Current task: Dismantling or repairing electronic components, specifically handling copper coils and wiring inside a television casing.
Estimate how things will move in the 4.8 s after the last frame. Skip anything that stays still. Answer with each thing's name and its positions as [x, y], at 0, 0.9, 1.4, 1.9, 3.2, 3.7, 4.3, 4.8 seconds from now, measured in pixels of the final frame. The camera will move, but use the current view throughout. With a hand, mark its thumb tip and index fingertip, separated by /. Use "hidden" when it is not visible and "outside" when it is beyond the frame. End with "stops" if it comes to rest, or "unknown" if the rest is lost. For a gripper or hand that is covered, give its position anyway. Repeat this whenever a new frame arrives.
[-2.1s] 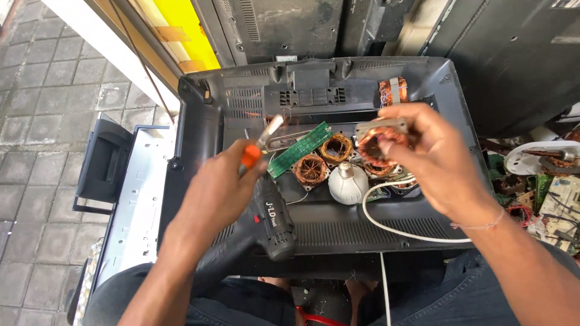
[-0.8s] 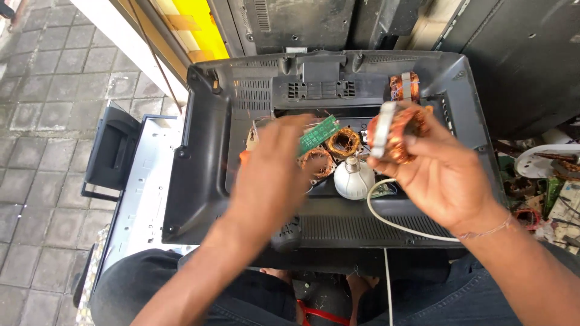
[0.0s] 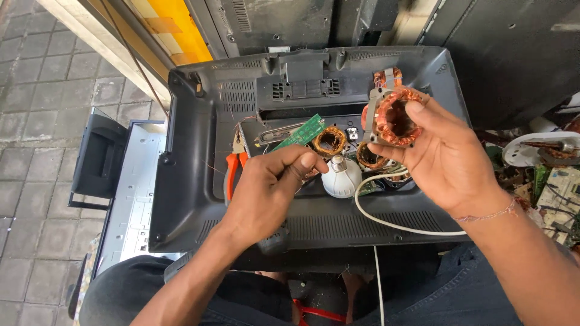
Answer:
copper-wound motor stator: [397, 117] [378, 141] [382, 158] [401, 142] [364, 172] [366, 170] [361, 166] [351, 178]
left hand: [312, 157]/[326, 173] [376, 244]/[389, 249] [403, 264]/[418, 268] [380, 245]/[392, 256] [341, 177]/[340, 178] [346, 181]/[343, 186] [278, 151]/[292, 135] [328, 187]/[329, 192]
right hand: [410, 110]/[391, 96] [385, 142]/[367, 108] [376, 145]/[359, 127] [395, 131]/[380, 117] [354, 169]/[341, 147] [354, 174]/[343, 148] [356, 157]/[337, 143] [369, 164]/[333, 152]

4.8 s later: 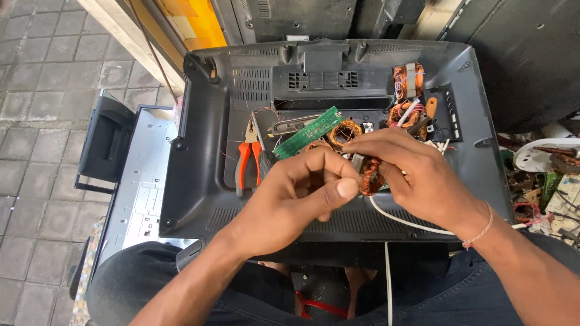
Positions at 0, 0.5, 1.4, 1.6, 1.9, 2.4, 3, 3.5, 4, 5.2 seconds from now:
copper-wound motor stator: [367, 174] [360, 201] [414, 127] [436, 116] [444, 110] [453, 109] [434, 148] [456, 115] [474, 100] [403, 140]
narrow green and brown circuit board: [308, 133] [308, 133] [308, 133] [308, 133] [308, 133] [308, 133] [308, 133] [308, 133] [343, 146] [312, 148]
left hand: [350, 181]/[350, 187] [318, 138]/[320, 146] [345, 169]/[346, 157] [282, 139]/[284, 126] [240, 163]/[233, 173] [227, 144]/[218, 147] [409, 182]/[397, 118] [399, 213]/[399, 231] outside [387, 166]/[384, 185]
right hand: [387, 161]/[351, 147] [375, 185]/[340, 165] [459, 119]/[414, 91] [474, 100]/[435, 80] [469, 103]/[443, 76] [478, 103]/[459, 72] [455, 132]/[419, 118] [471, 106]/[462, 93] [470, 103]/[467, 84] [415, 133]/[413, 114]

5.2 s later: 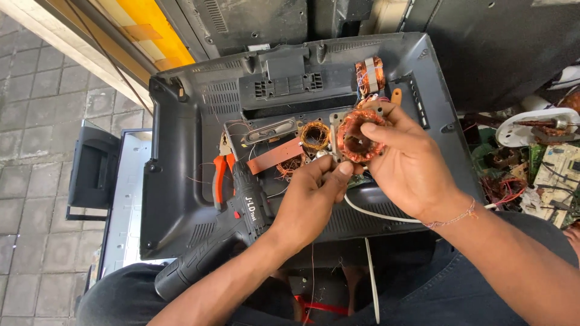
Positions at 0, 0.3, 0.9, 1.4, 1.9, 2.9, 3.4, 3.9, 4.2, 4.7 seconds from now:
copper-wound motor stator: [361, 136] [344, 129] [350, 128] [318, 166] [332, 139] [320, 167] [336, 138] [343, 135] [325, 157] [315, 180]
left hand: [349, 163]/[350, 183] [331, 151]/[346, 170] [345, 185]/[354, 189] [296, 136]/[301, 143] [299, 139]/[303, 145] [305, 133]/[310, 143] [304, 140]/[302, 158] [342, 187]/[335, 189] [312, 161]/[306, 173] [307, 146]/[294, 160]
right hand: [370, 128]/[367, 110] [375, 149]/[363, 103] [346, 140]/[340, 101] [324, 179]/[310, 140] [358, 134]/[342, 127] [325, 168]/[313, 137] [359, 132]/[350, 134] [357, 130]/[352, 116] [326, 161]/[314, 133] [327, 166]/[302, 152]

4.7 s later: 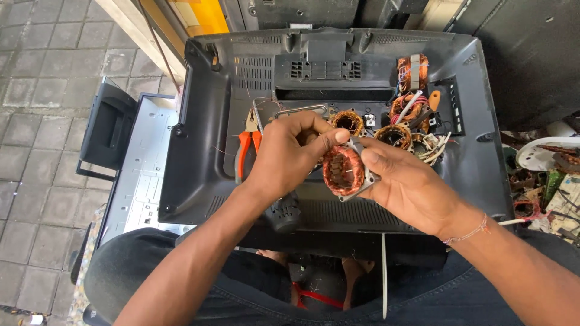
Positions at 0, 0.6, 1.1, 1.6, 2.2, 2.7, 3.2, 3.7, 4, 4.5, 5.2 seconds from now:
copper-wound motor stator: [348, 169] [386, 125] [378, 128] [344, 169] [404, 121] [417, 113] [432, 100] [467, 90] [467, 90] [405, 134] [399, 121]
left hand: [345, 133]/[329, 146] [352, 159]/[346, 166] [381, 177]/[365, 184] [350, 132]/[338, 138] [346, 152]/[350, 152] [364, 165]/[364, 174] [390, 170]/[396, 177] [101, 89]/[125, 73] [150, 61]/[112, 32] [372, 124]/[394, 93] [397, 174]/[382, 179]
right hand: [367, 156]/[337, 140] [416, 110]/[401, 109] [395, 122]/[388, 109] [364, 153]/[340, 149] [436, 99]/[407, 102] [449, 90]/[417, 93] [467, 81]/[426, 83] [505, 69]/[465, 76] [507, 72]/[449, 74] [432, 110]/[398, 107] [413, 116]/[401, 99]

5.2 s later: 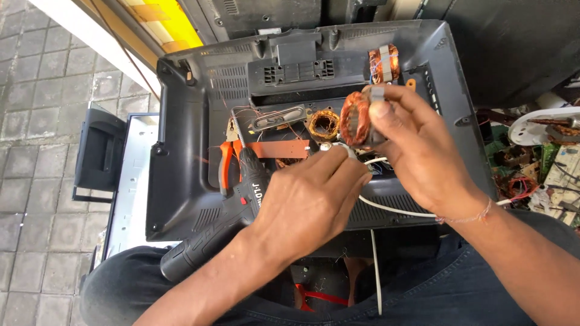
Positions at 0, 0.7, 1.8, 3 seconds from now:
copper-wound motor stator: [364, 119] [370, 115] [350, 139] [318, 176]
left hand: [364, 174]/[351, 181] [344, 207]/[335, 211] [317, 139]/[316, 145] [318, 141]/[310, 145]
right hand: [376, 113]/[366, 96] [392, 94]/[369, 94] [371, 114]/[347, 123] [335, 153]/[316, 159]

